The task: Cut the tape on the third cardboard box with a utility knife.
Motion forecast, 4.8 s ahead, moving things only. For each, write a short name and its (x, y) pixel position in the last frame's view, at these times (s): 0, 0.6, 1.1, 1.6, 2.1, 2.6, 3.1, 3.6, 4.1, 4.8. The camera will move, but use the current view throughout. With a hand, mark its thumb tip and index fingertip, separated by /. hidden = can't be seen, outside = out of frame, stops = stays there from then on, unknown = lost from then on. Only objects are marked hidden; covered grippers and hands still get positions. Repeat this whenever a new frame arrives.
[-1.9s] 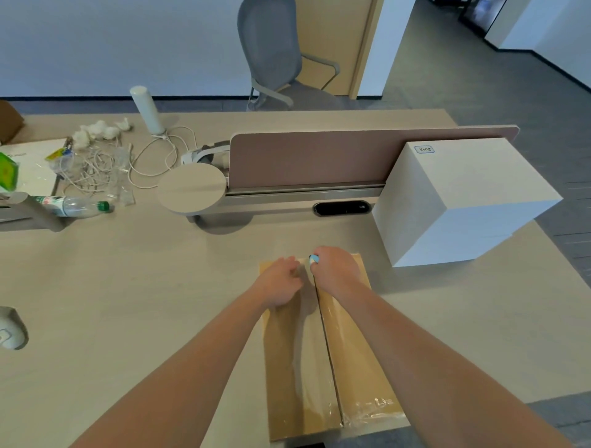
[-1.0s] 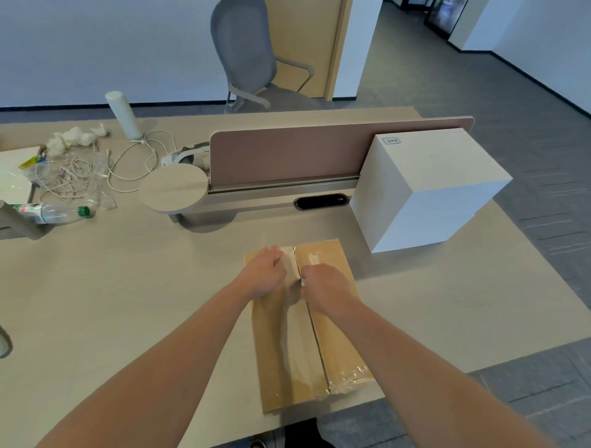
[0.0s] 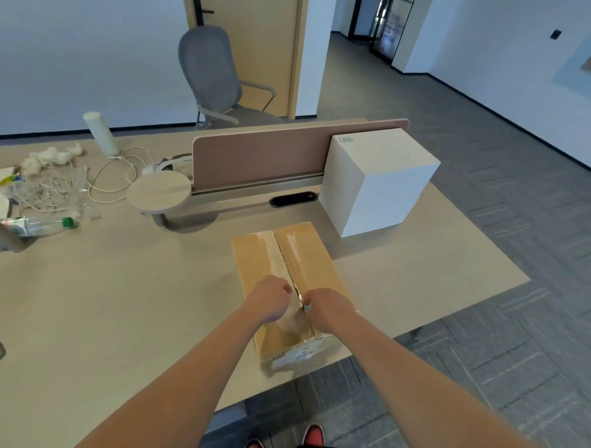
blue utility knife: (306, 308) (309, 329) (328, 340) (347, 352) (327, 352) (323, 349) (314, 355) (304, 360) (292, 368) (313, 356)
left hand: (279, 290)/(289, 290) (289, 338)/(297, 343) (289, 354)/(298, 356) (301, 344)/(317, 316) (290, 354)/(313, 313) (290, 353)/(313, 314) (290, 353)/(313, 313) (290, 353)/(313, 311) (290, 345)/(309, 307) (284, 352)/(306, 311)
right hand: (311, 311)/(306, 305) (316, 331)/(315, 330) (337, 361)/(331, 354) (350, 351)/(349, 347) (330, 350)/(331, 346) (329, 347)/(331, 341) (318, 351)/(318, 343) (307, 355)/(306, 348) (296, 368)/(297, 357) (316, 354)/(316, 348)

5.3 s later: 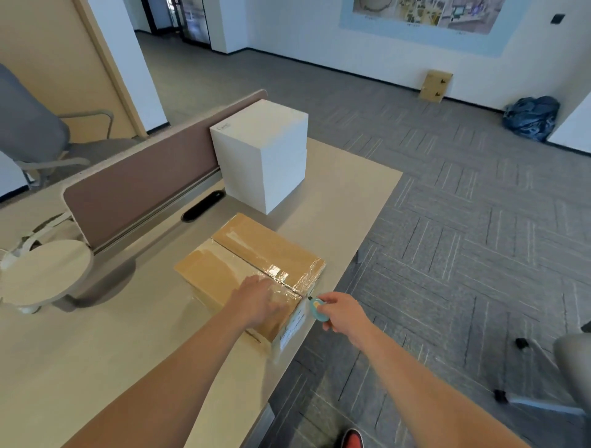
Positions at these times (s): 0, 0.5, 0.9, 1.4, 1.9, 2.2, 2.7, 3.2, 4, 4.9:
blue utility knife: (319, 309) (278, 242) (230, 221) (201, 234) stops
left hand: (283, 304)/(273, 283) (222, 258)/(212, 252) (204, 245)/(192, 245) (203, 250)/(193, 252) (200, 249)/(191, 251) (201, 246)/(190, 248) (206, 246)/(192, 249) (208, 246)/(193, 247) (211, 244)/(195, 247) (212, 242)/(194, 247)
right hand: (321, 309)/(316, 303) (280, 240)/(278, 238) (227, 218)/(223, 218) (201, 232)/(195, 238) stops

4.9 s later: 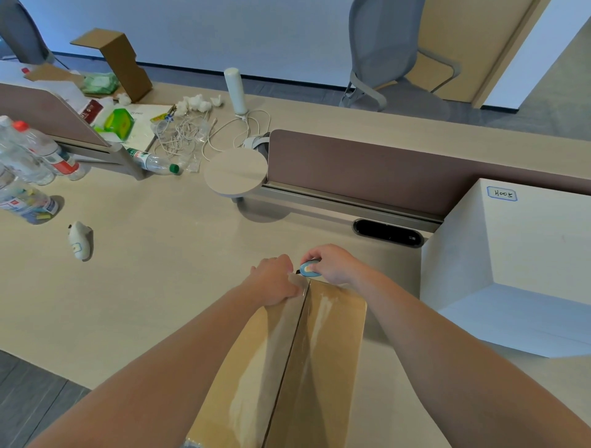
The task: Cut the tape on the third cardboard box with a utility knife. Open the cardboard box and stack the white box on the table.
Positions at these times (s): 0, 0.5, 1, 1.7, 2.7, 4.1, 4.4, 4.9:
blue utility knife: (309, 269) (323, 269) (306, 268) (318, 272) (377, 344) outside stops
left hand: (300, 288)/(289, 270) (302, 287)/(289, 271) (302, 287)/(289, 271) (324, 291)/(296, 271) (351, 347)/(346, 350) outside (403, 437)/(404, 434) (293, 324)/(294, 302)
right hand: (309, 264)/(301, 266) (324, 263)/(316, 265) (306, 262)/(299, 265) (329, 267)/(312, 275) (372, 334)/(385, 345) outside (439, 435)/(431, 436) (320, 343)/(318, 337)

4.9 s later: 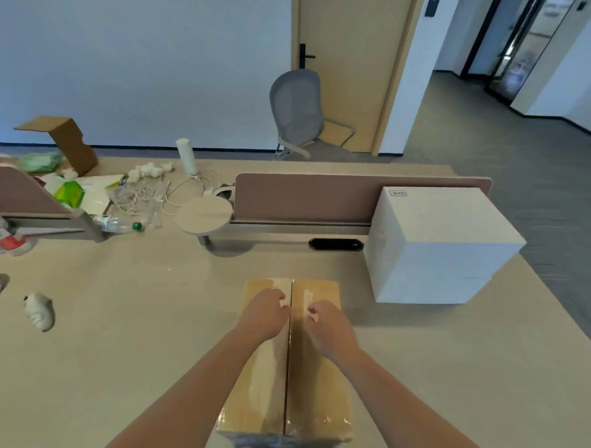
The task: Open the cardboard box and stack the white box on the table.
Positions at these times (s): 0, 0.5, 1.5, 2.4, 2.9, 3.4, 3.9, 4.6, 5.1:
brown cardboard box: (288, 360) (293, 358) (299, 359) (290, 360) (284, 363) (278, 369) (278, 369) (254, 374) (273, 360)
left hand: (287, 302)/(283, 291) (281, 284)/(279, 289) (280, 289)/(287, 270) (236, 356)/(233, 340) (241, 373)/(242, 350) (245, 366)/(238, 344) (228, 361)/(227, 351) (228, 296)/(236, 292) (246, 277)/(257, 274)
right hand: (310, 312)/(307, 312) (295, 297)/(288, 294) (311, 278)/(306, 271) (338, 364)/(349, 350) (339, 368)/(346, 345) (318, 378)/(333, 349) (307, 362)/(316, 347) (282, 297)/(277, 293) (283, 283)/(281, 272)

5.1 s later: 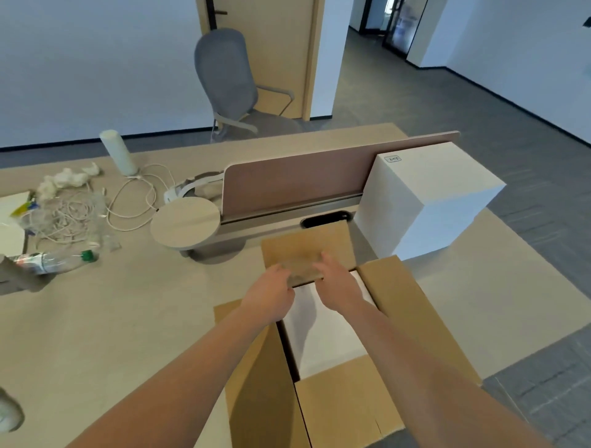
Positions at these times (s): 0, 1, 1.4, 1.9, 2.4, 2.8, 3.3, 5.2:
brown cardboard box: (332, 356) (334, 348) (333, 366) (347, 382) (368, 402) (364, 383) (361, 406) (366, 386)
white box with blue-edged label: (328, 333) (328, 333) (328, 333) (328, 333) (328, 333) (328, 333) (328, 333) (333, 347)
left hand: (287, 283)/(292, 276) (292, 286)/(293, 287) (313, 325)/(317, 320) (351, 355)/(345, 356) outside outside outside (305, 355)/(314, 360)
right hand: (323, 277)/(312, 265) (322, 286)/(316, 280) (351, 350)/(349, 357) (391, 367)/(395, 381) outside/(405, 441) (402, 445)/(393, 428) outside (365, 331)/(374, 314)

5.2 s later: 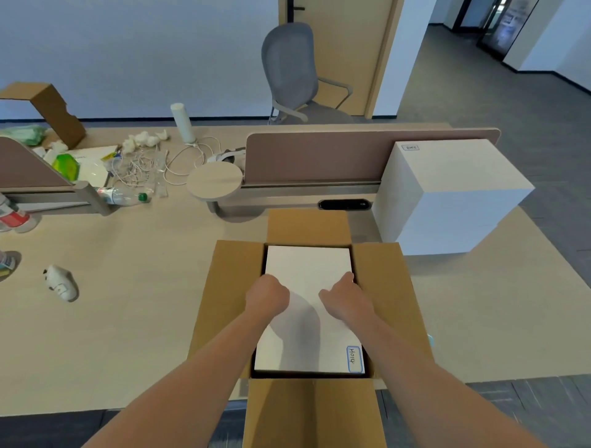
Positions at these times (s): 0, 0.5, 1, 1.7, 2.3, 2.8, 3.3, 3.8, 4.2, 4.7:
white box with blue-edged label: (308, 308) (308, 303) (311, 296) (333, 248) (461, 211) (532, 187) (496, 153) (475, 153) (467, 157) (457, 155)
right hand: (330, 291)/(347, 282) (342, 286)/(346, 290) (337, 282)/(357, 269) (369, 258)/(404, 241) outside outside outside (579, 131)/(590, 133) (578, 125)/(575, 130) (565, 135)/(578, 137)

